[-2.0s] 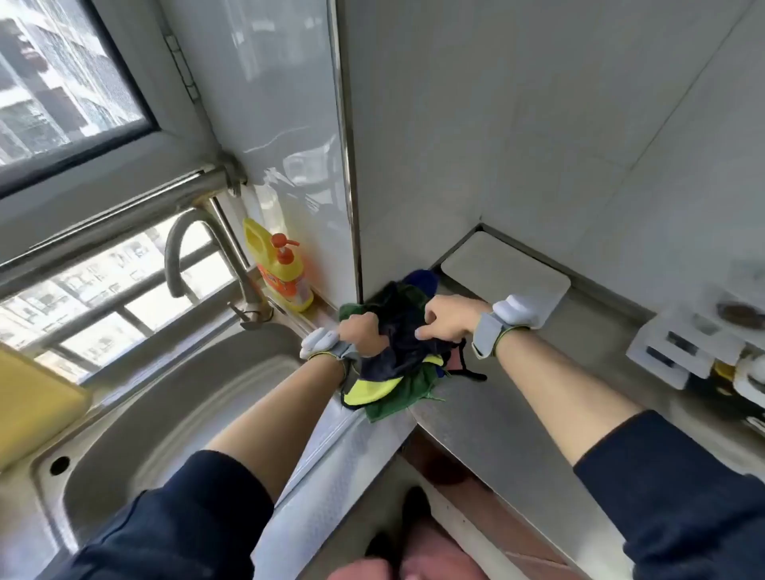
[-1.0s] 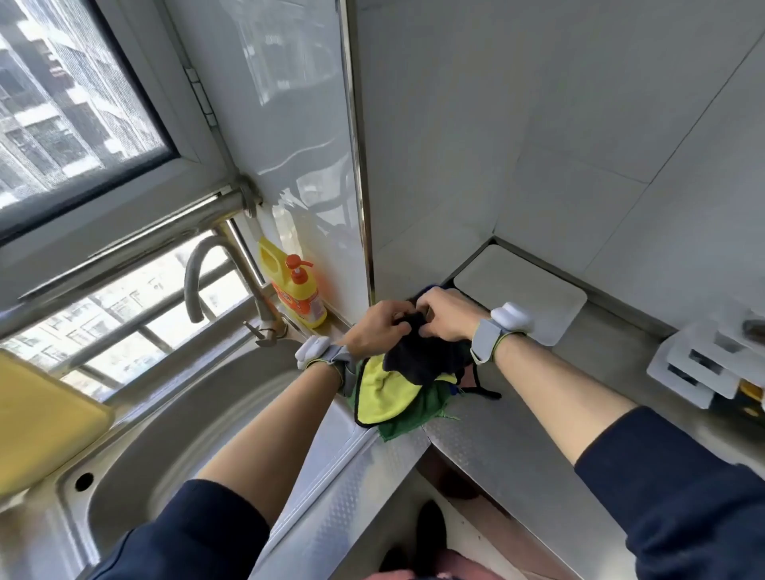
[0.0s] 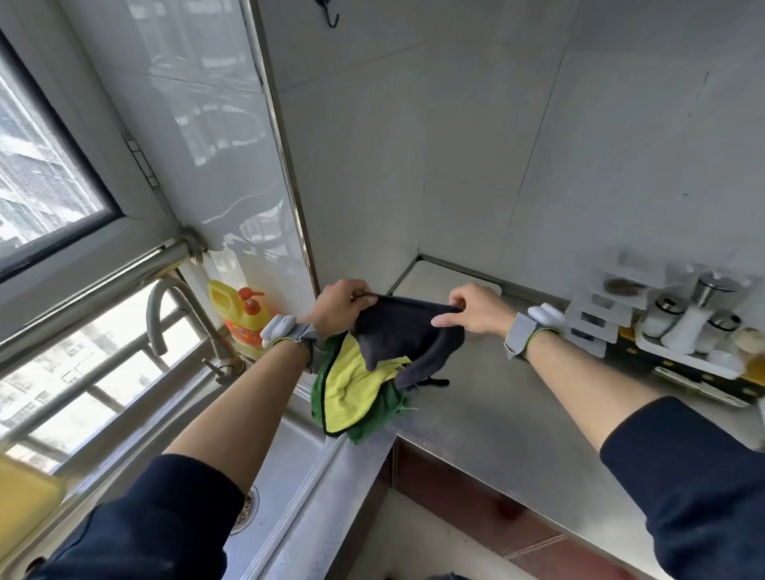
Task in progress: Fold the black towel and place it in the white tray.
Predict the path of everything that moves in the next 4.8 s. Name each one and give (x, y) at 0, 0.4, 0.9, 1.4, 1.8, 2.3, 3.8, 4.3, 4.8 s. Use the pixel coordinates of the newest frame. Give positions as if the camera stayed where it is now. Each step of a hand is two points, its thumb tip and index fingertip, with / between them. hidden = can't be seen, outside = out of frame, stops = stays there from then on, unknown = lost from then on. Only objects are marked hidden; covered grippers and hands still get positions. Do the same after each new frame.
black towel: (404, 335) (423, 345) (455, 361) (476, 377) (489, 373) (484, 356) (523, 382) (507, 398) (515, 436)
left hand: (372, 298)/(371, 304) (375, 298)/(368, 305) (428, 297)/(424, 312) (459, 316)/(471, 317) (459, 354)/(456, 370) (461, 327)/(449, 316) (562, 349)/(552, 341) (482, 365)/(478, 355) (447, 401)/(443, 395)
right hand: (431, 323)/(461, 318) (485, 316)/(490, 310) (484, 309)/(486, 299) (463, 339)/(480, 325) (497, 324)/(499, 325) (530, 327)/(518, 326) (530, 402)/(524, 367) (555, 416)/(550, 412) (575, 443)/(578, 438)

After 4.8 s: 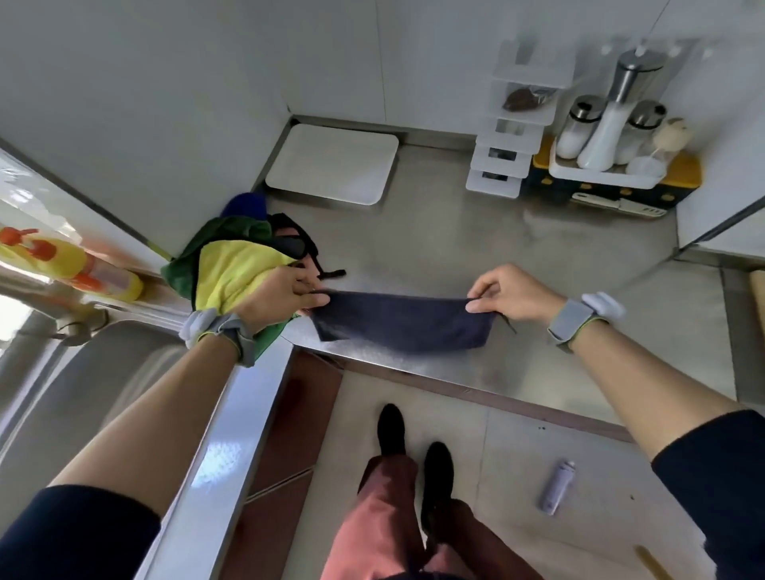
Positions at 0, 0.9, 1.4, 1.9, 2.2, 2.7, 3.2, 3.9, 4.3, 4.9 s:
black towel: (403, 321) (407, 303) (407, 307) (410, 307) (412, 310) (397, 310) (389, 308) (387, 303) (374, 249) (394, 257)
left hand: (321, 303)/(316, 298) (434, 306)/(438, 296) (471, 353)/(465, 344) (466, 348)/(467, 345) (453, 346)/(463, 341) (385, 330)/(373, 329) (355, 318)/(351, 322) (355, 314)/(348, 311) (345, 246)/(344, 237) (362, 255)/(363, 250)
right hand: (469, 310)/(472, 304) (490, 291)/(492, 288) (475, 298)/(479, 289) (480, 301)/(484, 294) (474, 296)/(467, 298) (401, 287)/(403, 286) (373, 275)/(383, 277) (376, 269)/(375, 266) (399, 234)/(398, 227) (423, 255)/(424, 252)

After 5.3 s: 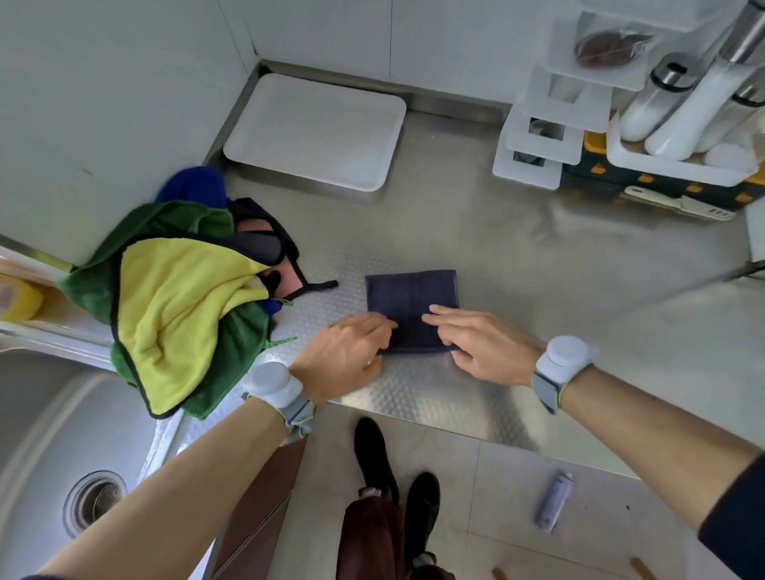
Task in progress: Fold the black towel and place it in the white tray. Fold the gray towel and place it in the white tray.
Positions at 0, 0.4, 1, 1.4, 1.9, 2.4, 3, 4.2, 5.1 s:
black towel: (411, 309) (410, 294) (400, 293) (400, 290) (408, 291) (385, 264) (370, 189) (361, 143) (367, 139)
left hand: (371, 357)/(385, 338) (374, 289)/(368, 291) (379, 275)/(370, 285) (381, 281)/(372, 265) (402, 310)/(397, 266) (382, 259)/(378, 244) (369, 203)/(360, 201) (347, 162)/(350, 155) (259, 287)/(256, 273)
right hand: (456, 342)/(453, 346) (446, 284)/(450, 282) (420, 291)/(423, 274) (398, 325)/(408, 276) (413, 316)/(423, 265) (394, 271)/(398, 269) (361, 157)/(372, 157) (362, 143)/(360, 133) (273, 290)/(269, 269)

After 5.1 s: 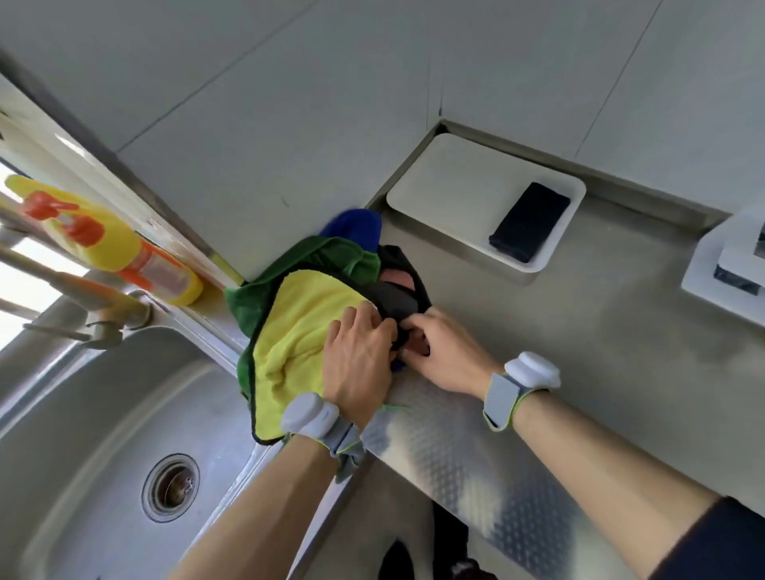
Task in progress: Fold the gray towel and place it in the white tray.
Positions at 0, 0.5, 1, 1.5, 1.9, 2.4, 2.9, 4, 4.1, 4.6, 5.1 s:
gray and yellow towel: (308, 341) (326, 321) (565, 362) (717, 408) outside (754, 437) (690, 388) (585, 402) (582, 401) (588, 399) (598, 395)
left hand: (389, 345)/(390, 329) (391, 289)/(397, 281) (498, 305)/(536, 302) (507, 288)/(562, 260) (613, 291)/(607, 279) (642, 249)/(629, 250) (539, 369)/(552, 362) (506, 330)/(498, 328) (510, 329)/(500, 327) (528, 336)/(506, 308) (600, 408)/(606, 363)
right hand: (402, 352)/(402, 327) (420, 311)/(436, 305) (693, 272)/(705, 277) outside outside outside outside (723, 394)/(722, 407) (721, 394)/(722, 405) (709, 397)/(744, 389) (623, 410)/(640, 370)

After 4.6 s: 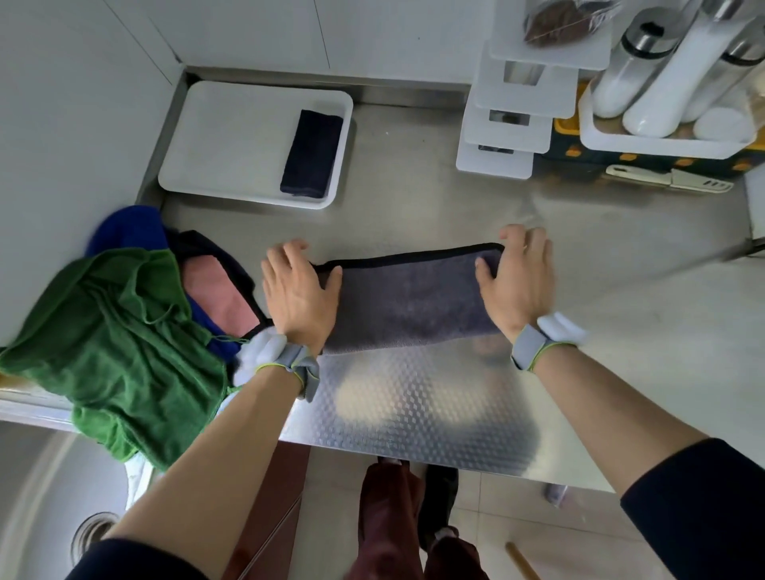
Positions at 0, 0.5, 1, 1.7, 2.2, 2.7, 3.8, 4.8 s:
gray and yellow towel: (410, 299) (420, 291) (411, 291) (429, 290) (432, 291) (434, 289) (416, 351) (417, 376)
left hand: (336, 270)/(307, 253) (414, 304)/(410, 264) (392, 312)/(353, 265) (297, 290)/(300, 277) (337, 289)/(338, 287) (339, 300)/(325, 276) (363, 446)/(363, 431) (393, 369)/(383, 365)
right hand: (485, 260)/(505, 242) (432, 297)/(439, 258) (435, 293)/(446, 241) (352, 320)/(351, 285) (365, 316)/(365, 296) (362, 318)/(357, 286) (401, 433)/(380, 416) (442, 343)/(451, 345)

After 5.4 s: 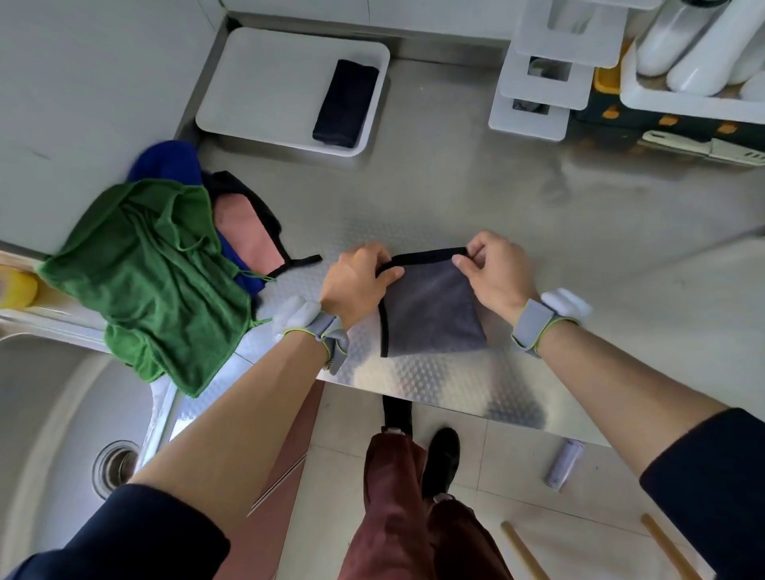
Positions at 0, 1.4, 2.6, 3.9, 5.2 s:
gray and yellow towel: (430, 304) (408, 244) (413, 326) (398, 304) (394, 300)
left hand: (400, 267)/(386, 266) (368, 264)/(361, 253) (389, 381)/(393, 353) (384, 285)/(366, 291) (373, 318)/(378, 276)
right hand: (456, 257)/(467, 257) (448, 249)/(452, 237) (462, 354)/(446, 345) (418, 305)/(422, 283) (386, 329)/(402, 273)

